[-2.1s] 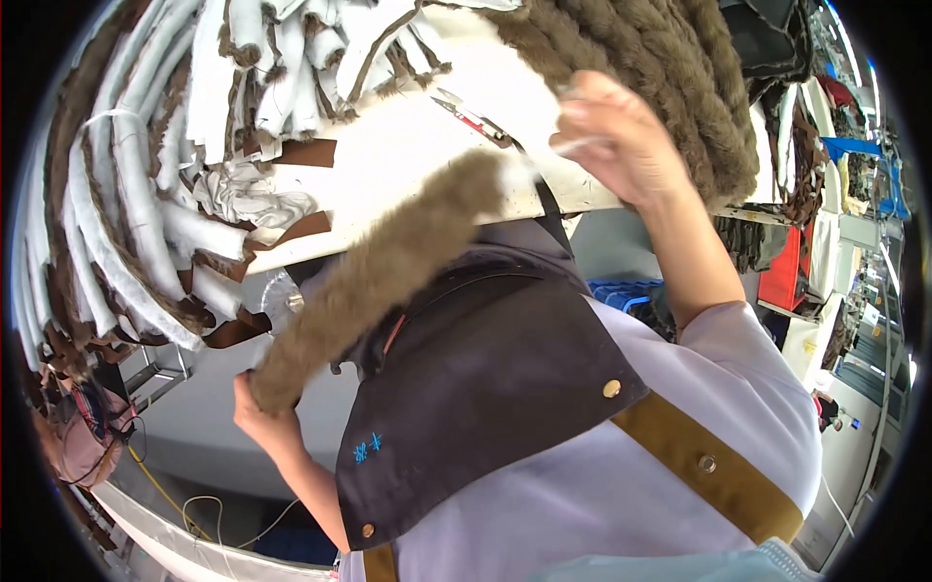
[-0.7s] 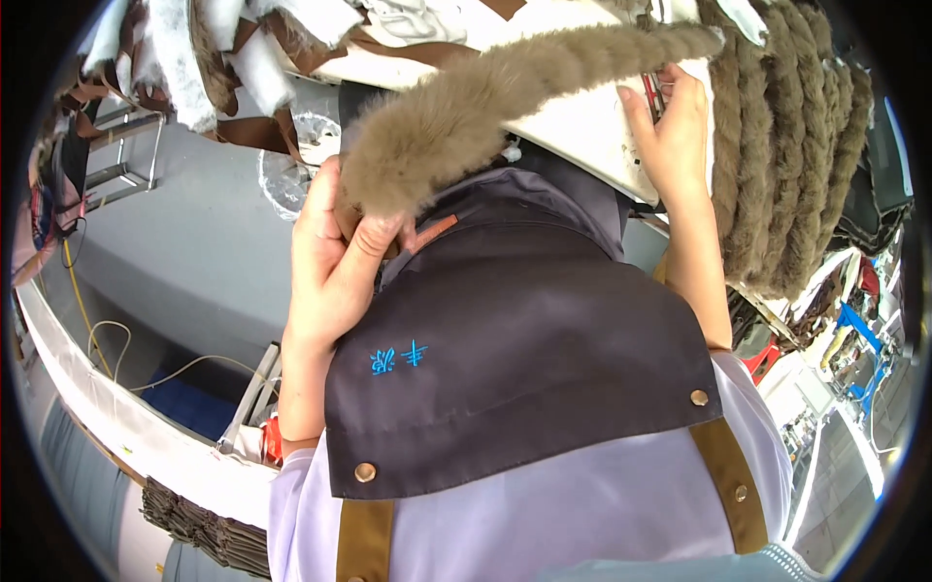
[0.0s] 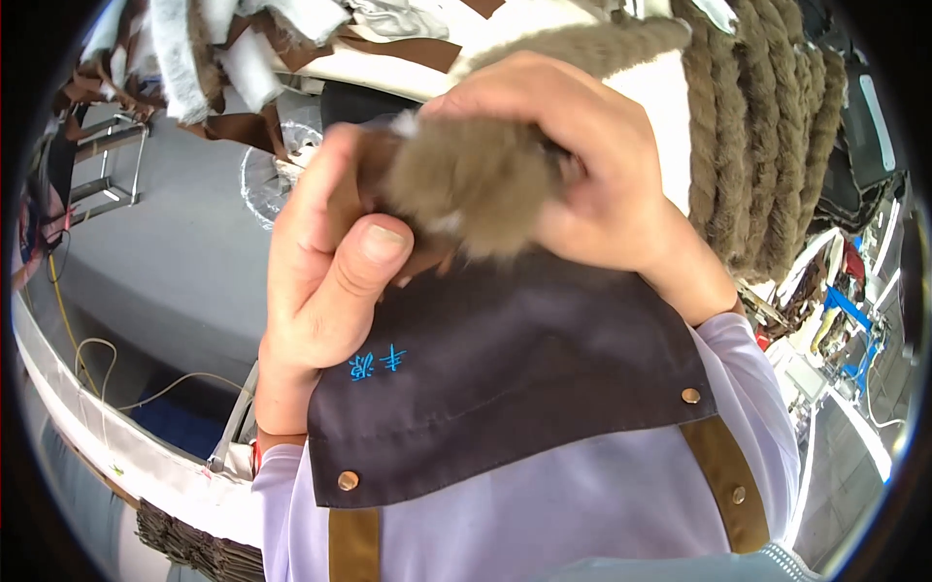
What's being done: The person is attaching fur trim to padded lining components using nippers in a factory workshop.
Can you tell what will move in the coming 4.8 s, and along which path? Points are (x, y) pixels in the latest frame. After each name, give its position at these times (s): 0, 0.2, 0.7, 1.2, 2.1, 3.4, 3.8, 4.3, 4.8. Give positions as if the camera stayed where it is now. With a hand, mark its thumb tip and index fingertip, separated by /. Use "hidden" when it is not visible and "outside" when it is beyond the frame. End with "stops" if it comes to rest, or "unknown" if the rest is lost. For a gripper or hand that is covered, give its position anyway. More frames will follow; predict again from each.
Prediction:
brown fur strip: (481, 167) (479, 113) (469, 139) (455, 138) (514, 134) (454, 155) (478, 144) (484, 146) (506, 220)
red-handled thread nippers: (571, 167) (532, 90) (530, 108) (564, 121) (533, 200) (570, 130) (518, 209) (501, 199) (558, 112)
brown fabric ribbon: (379, 167) (339, 174) (426, 227) (442, 230) (431, 200) (452, 221) (430, 216) (451, 238) (440, 253)
left hand: (382, 220)/(370, 121) (336, 175)/(209, 126) (419, 172)/(411, 177) (372, 179)/(421, 189) (443, 257)/(445, 167) (414, 177)/(442, 162) (400, 194)/(403, 108) (427, 218)/(442, 123) (397, 201)/(469, 168)
right hand: (501, 168)/(468, 84) (476, 152)/(447, 84) (461, 154)/(449, 83) (584, 119)/(514, 130) (529, 171)/(493, 288) (532, 121)/(501, 147) (506, 182)/(501, 275) (505, 187)/(520, 270) (484, 188)/(522, 144)

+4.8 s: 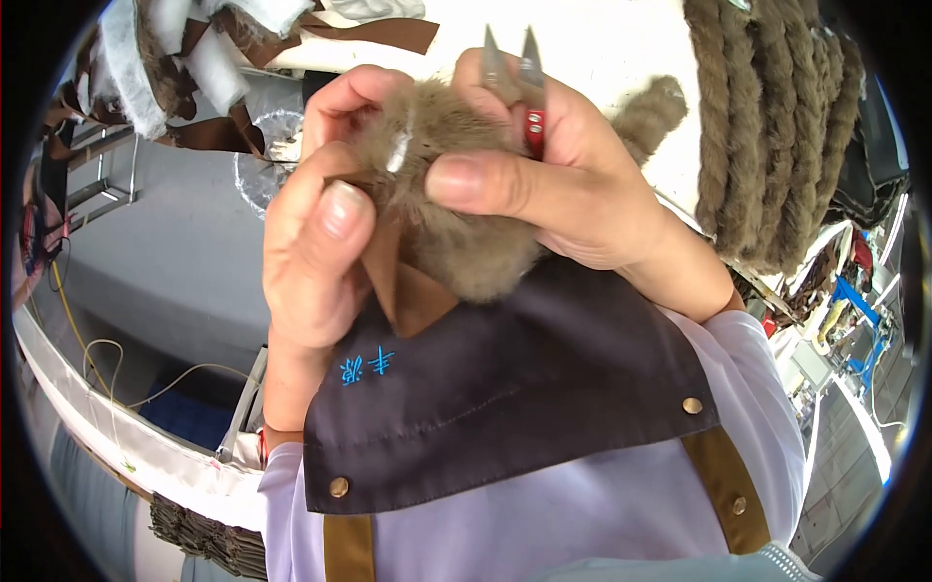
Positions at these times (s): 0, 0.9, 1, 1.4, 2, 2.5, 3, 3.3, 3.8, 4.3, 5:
brown fur strip: (473, 233) (414, 137) (416, 136) (422, 136) (454, 168) (538, 185) (428, 179) (417, 140) (808, 166) (824, 150) (824, 150)
red-handled thread nippers: (524, 99) (481, 246) (478, 245) (442, 214) (541, 70) (571, 81) (666, 142) (706, 176) (706, 176) (706, 176) (598, 2)
brown fabric ribbon: (396, 276) (398, 244) (396, 243) (411, 250) (410, 253) (292, 222) (334, 211) (351, 207) (407, 217) (400, 217) (376, 232)
left hand: (336, 227)/(433, 169) (297, 204)/(387, 126) (299, 203)/(387, 126) (351, 204)/(413, 129) (325, 202)/(411, 169) (177, 181)/(224, 165) (387, 172)/(386, 170) (276, 104)/(322, 128) (385, 115)/(407, 134) (384, 111)/(405, 128) (347, 136)/(363, 152)
right hand: (443, 197)/(492, 137) (505, 164)/(471, 299) (502, 165)/(468, 297) (457, 193)/(482, 286) (532, 137)/(488, 123) (523, 119)/(503, 70) (536, 14)/outside (560, 242)/(538, 159) (813, 141)/(832, 131) (779, 189)/(801, 167) (571, 16)/(595, 12)

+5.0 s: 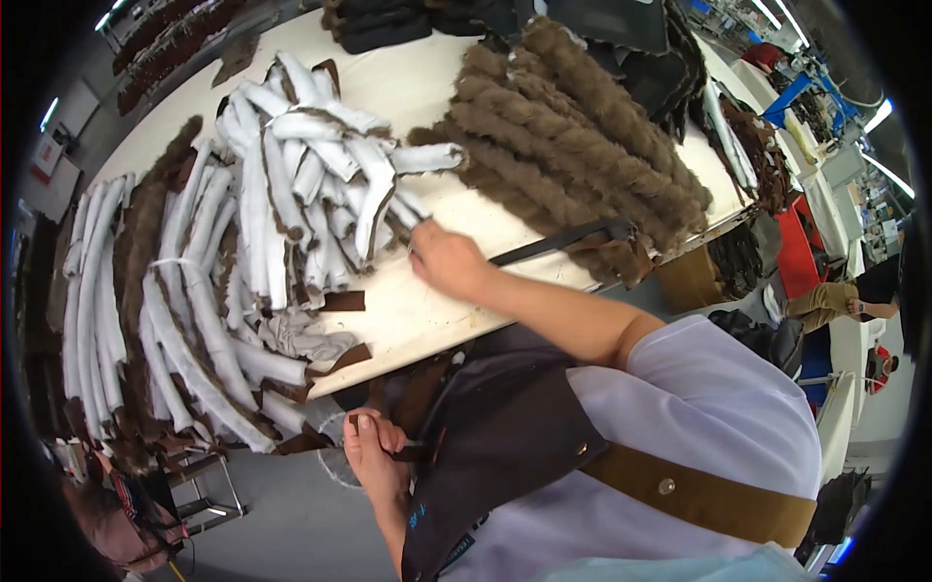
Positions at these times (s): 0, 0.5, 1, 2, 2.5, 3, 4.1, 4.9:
brown fabric ribbon: (405, 453) (379, 459) (422, 439) (404, 415) (404, 415) hidden hidden hidden
brown fur strip: (134, 255) hidden hidden (124, 273) (267, 315) (566, 185) (612, 94) (612, 94)
brown fur strip: (167, 164) (167, 164) (167, 164) (167, 164) (167, 164) (167, 164) (145, 212) (492, 214)
left hand: (359, 418)/(372, 420) (387, 455)/(368, 443) (374, 487)/(363, 486) (141, 313)/(135, 309) (254, 341)/(247, 317) (415, 390)/(408, 384) (122, 287)/(115, 268) (455, 368)/(435, 337)
right hand: (415, 266)/(424, 249) (485, 331)/(473, 295) (464, 374)/(466, 372) (422, 323)/(417, 323) (425, 342)/(410, 319) (600, 64)/(562, 97) (536, 214)/(534, 195) (468, 225)/(428, 234)

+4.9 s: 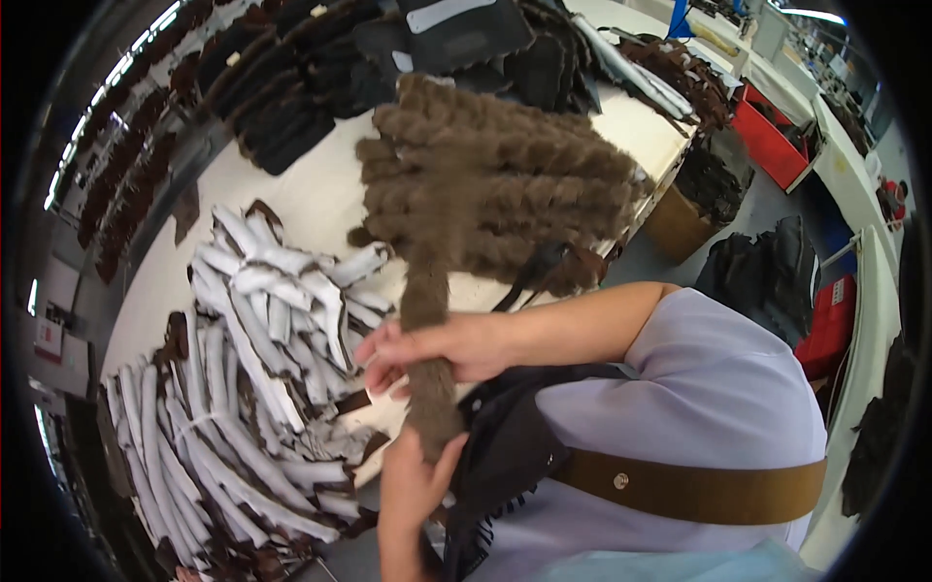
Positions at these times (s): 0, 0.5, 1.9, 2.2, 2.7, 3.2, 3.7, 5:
brown fur strip: (428, 298) (503, 136) (492, 137) (492, 137) hidden hidden hidden hidden
fur tube with white padded lining: hidden hidden (167, 381) (389, 348) (491, 266) (494, 238) (493, 270) (515, 232)
left hand: (444, 439)/(419, 421) (438, 466)/(441, 470) (193, 471)/(172, 468) (427, 442)/(405, 432) (461, 409)/(492, 402) (438, 380)/(471, 399) (412, 405)/(440, 433) (527, 384)/(537, 426)
right hand: (389, 341)/(371, 352) (485, 143)/(500, 101) (452, 285)/(436, 276) (359, 302)/(329, 291) (505, 93)/(499, 112) (543, 94)/(532, 105) (548, 109)/(540, 122) (529, 70)/(516, 92)

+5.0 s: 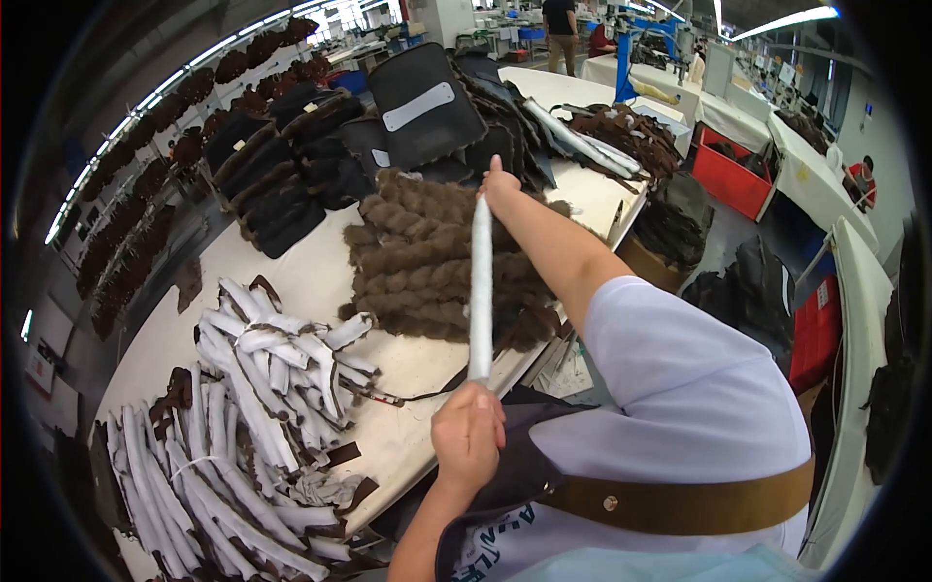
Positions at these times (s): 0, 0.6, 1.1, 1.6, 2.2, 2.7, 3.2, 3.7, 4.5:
fur tube with white padded lining: (481, 291) (468, 315) (494, 303) (464, 287) (417, 436) (452, 552) (405, 576) outside (412, 574)
left hand: (484, 396)/(499, 438) (438, 445)/(429, 437) (480, 429)/(477, 447) (486, 429)/(480, 457) outside outside outside outside outside
right hand: (493, 154)/(483, 175) (508, 139)/(499, 168) (478, 189)/(480, 204) (445, 172)/(444, 177) (419, 237)/(430, 259) (505, 483)/(498, 482) (433, 570)/(442, 556) outside outside

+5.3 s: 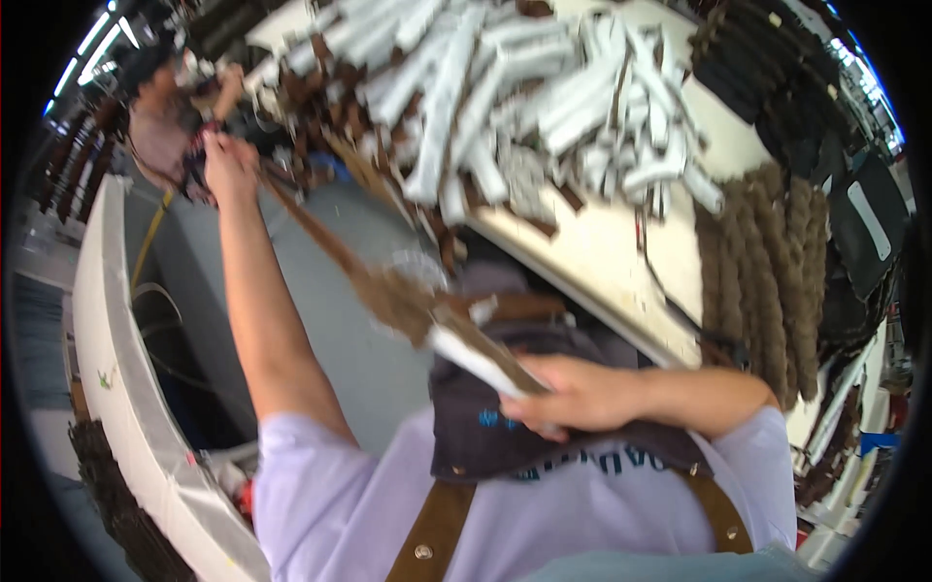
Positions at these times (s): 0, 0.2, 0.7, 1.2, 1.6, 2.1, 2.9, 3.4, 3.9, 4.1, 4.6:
fur tube with white padded lining: (451, 338) (484, 293) (446, 284) (431, 314) (445, 314) (478, 326) (443, 331) (516, 300) (658, 249) (652, 269) (654, 253)
left hand: (198, 158)/(211, 167) (368, 242)/(350, 193) (437, 230)/(421, 237) (369, 228)/(353, 243) (391, 222)/(380, 230) (360, 239)/(348, 249) (393, 219)/(405, 250) (413, 184)/(398, 192) (514, 246)/(515, 218) (477, 229)/(463, 207) (629, 209)/(631, 249)
right hand: (509, 408)/(513, 407) (530, 361)/(519, 336) (424, 289)/(443, 292) (472, 376)/(478, 372) (468, 340)/(485, 359) (571, 349)/(565, 347) (523, 395)/(503, 311) (640, 365)/(643, 345) (654, 294)/(658, 256) (660, 311)/(670, 258) (672, 271)/(629, 259)

